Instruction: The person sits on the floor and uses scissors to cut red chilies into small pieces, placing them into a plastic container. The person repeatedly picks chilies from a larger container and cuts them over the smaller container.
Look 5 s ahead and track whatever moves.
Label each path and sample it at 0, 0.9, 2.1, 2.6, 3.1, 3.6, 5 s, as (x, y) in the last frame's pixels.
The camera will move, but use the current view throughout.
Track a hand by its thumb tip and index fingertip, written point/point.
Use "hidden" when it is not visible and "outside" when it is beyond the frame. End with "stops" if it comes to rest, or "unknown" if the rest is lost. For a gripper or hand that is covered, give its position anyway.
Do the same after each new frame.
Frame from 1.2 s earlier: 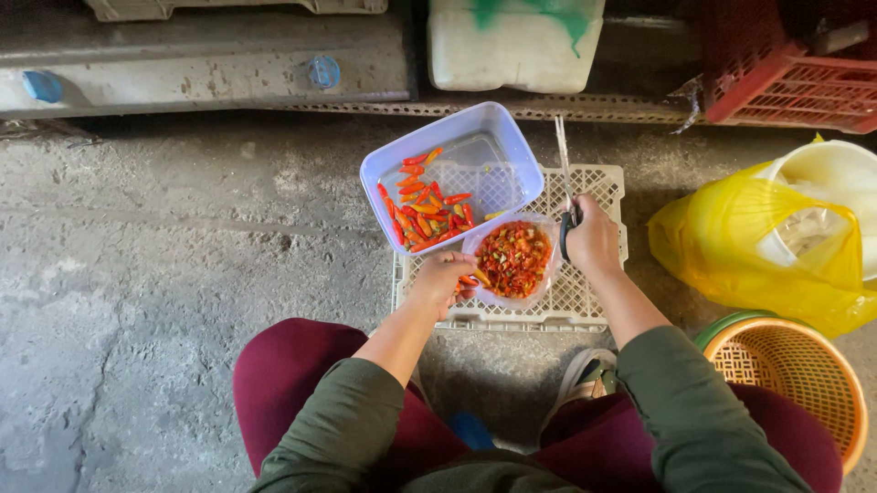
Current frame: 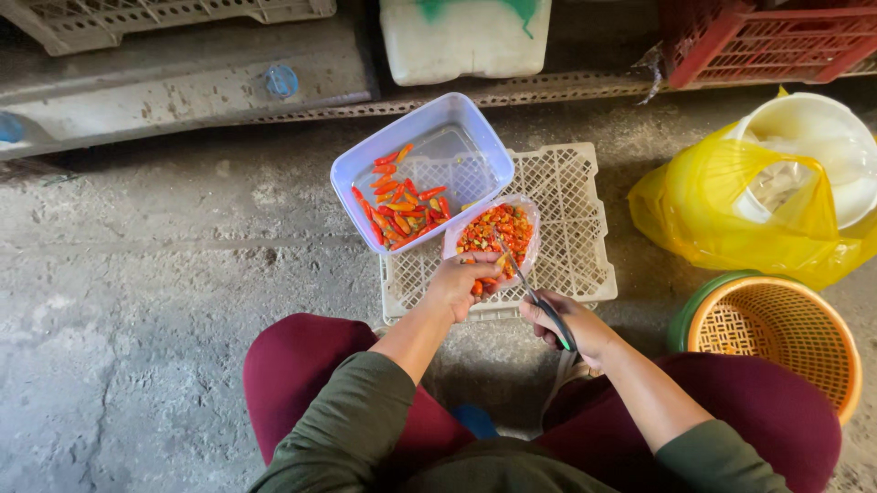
handful of red chilies: (485, 278) (488, 278) (480, 273) (480, 273) (477, 273) (477, 272) (474, 258)
left hand: (494, 268)/(495, 259) (496, 270)/(493, 262) (490, 262)/(486, 255) (492, 263)/(487, 258) (490, 262)/(486, 257) (486, 258)/(484, 253) (476, 244)/(475, 234)
right hand: (524, 305)/(526, 315) (518, 304)/(519, 315) (514, 304)/(515, 317) (509, 304)/(515, 319) (509, 305)/(513, 316) (505, 308)/(511, 319) (513, 300)/(517, 308)

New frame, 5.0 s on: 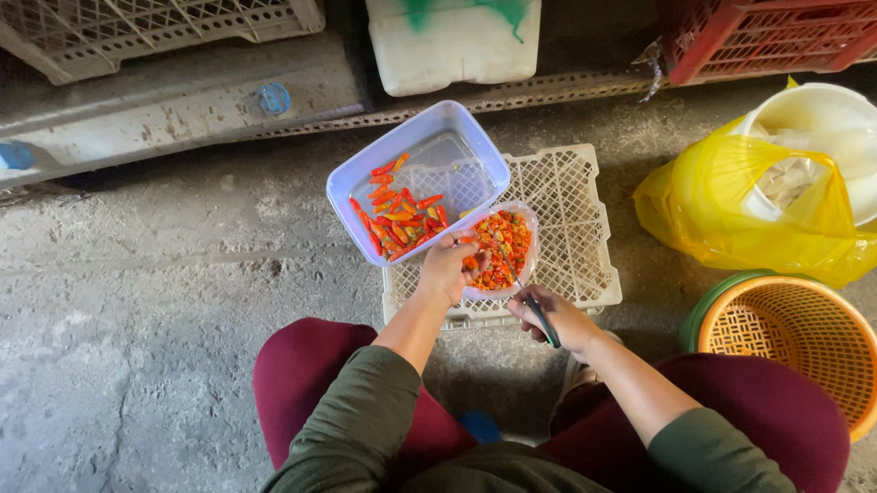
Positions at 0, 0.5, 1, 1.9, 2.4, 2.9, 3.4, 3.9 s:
handful of red chilies: (473, 260) (479, 278) (480, 279) (483, 281) (479, 277) stops
left hand: (475, 247)/(473, 237) (490, 266)/(490, 257) (490, 266)/(491, 260) (493, 268)/(492, 263) (488, 261)/(487, 260) (486, 261)/(486, 255) stops

